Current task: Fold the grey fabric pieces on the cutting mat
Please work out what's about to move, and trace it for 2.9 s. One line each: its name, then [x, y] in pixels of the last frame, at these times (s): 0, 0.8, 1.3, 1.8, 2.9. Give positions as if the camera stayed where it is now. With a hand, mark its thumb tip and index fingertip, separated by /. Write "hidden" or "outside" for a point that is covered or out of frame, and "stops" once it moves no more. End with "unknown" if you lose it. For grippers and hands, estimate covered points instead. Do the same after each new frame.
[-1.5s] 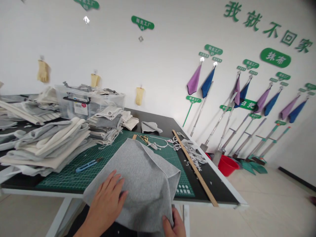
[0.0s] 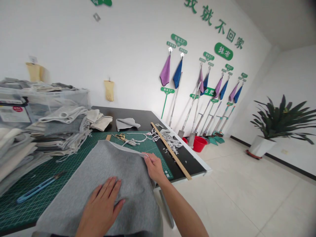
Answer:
grey fabric piece: [109, 188] [113, 187] [122, 181] [124, 181] [123, 183]
left hand: [123, 200]/[121, 182] [121, 199]/[121, 181] [121, 200]/[121, 181] [120, 200]/[121, 181] [82, 190]/[79, 183]
right hand: [145, 156]/[140, 153] [158, 140]/[155, 147] [152, 138]/[155, 137] [151, 138]/[154, 137] unknown

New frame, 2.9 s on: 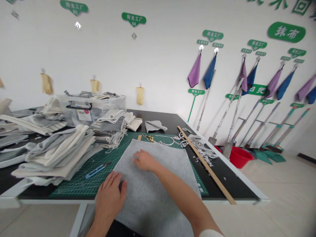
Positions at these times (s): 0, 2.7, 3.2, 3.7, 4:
grey fabric piece: [154, 184] [154, 198] [151, 169] [154, 170] [155, 170]
left hand: [123, 181]/[121, 174] [115, 202]/[118, 191] [125, 159]/[127, 156] [127, 163]/[120, 155] [128, 163]/[124, 155]

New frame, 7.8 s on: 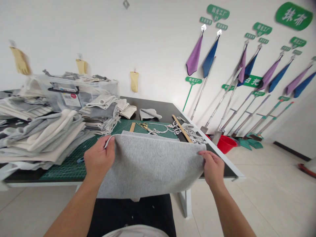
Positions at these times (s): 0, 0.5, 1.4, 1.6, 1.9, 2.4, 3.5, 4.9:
grey fabric piece: [151, 165] [150, 160] [149, 159] [149, 159] [149, 159] [148, 155] stops
left hand: [114, 139]/[113, 137] [126, 128]/[125, 131] [129, 130]/[126, 130] [129, 129]/[124, 129] [133, 128]/[132, 127] [144, 162]/[145, 153] [120, 184]/[112, 165] [99, 183]/[106, 173]
right hand: [203, 153]/[200, 153] [182, 141]/[180, 140] [174, 136]/[176, 136] [174, 136]/[176, 136] [170, 136]/[170, 135] [147, 165]/[148, 152] [154, 186]/[155, 164] [194, 179]/[186, 173]

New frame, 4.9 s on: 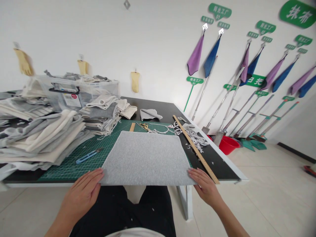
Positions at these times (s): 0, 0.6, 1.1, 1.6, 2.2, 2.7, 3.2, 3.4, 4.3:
grey fabric piece: [148, 157] [149, 156] [147, 155] [147, 153] [148, 150] stops
left hand: [97, 184]/[105, 174] [97, 177]/[100, 169] [91, 170]/[93, 166] [104, 140]/[102, 137] [118, 132]/[119, 133] [118, 131]/[116, 131] [133, 151]/[130, 148] [139, 161]/[139, 153] [114, 177]/[107, 165]
right hand: [194, 182]/[187, 175] [195, 171]/[190, 167] [200, 166]/[195, 165] [191, 141]/[191, 147] [179, 138]/[181, 143] [179, 136]/[180, 138] [156, 155]/[157, 150] [148, 166]/[150, 154] [109, 164]/[115, 157]

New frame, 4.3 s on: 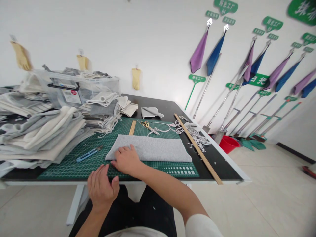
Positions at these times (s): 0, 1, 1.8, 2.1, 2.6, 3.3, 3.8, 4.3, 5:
grey fabric piece: [150, 148] [155, 149] [163, 145] [170, 150] [171, 151] [171, 149] [170, 150] stops
right hand: [111, 163]/[117, 155] [119, 145]/[121, 147] [172, 131]/[170, 136] [187, 138]/[184, 140] [188, 151]/[189, 152] [181, 141]/[184, 142] [185, 140]/[185, 143] [154, 165]/[156, 152] [161, 164]/[157, 159]

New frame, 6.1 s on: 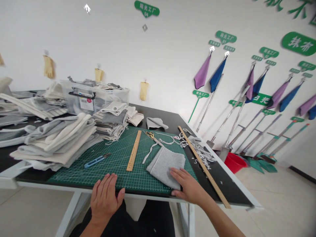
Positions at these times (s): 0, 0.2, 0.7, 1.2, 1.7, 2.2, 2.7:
grey fabric piece: [167, 167] [167, 165] [167, 158] [164, 162] [162, 167] [161, 167] [168, 146]
right hand: [175, 191]/[170, 172] [176, 190]/[171, 168] [179, 172]/[172, 165] [179, 170]/[168, 163] [174, 176]/[166, 169] [173, 168]/[166, 162] [177, 146]/[173, 138]

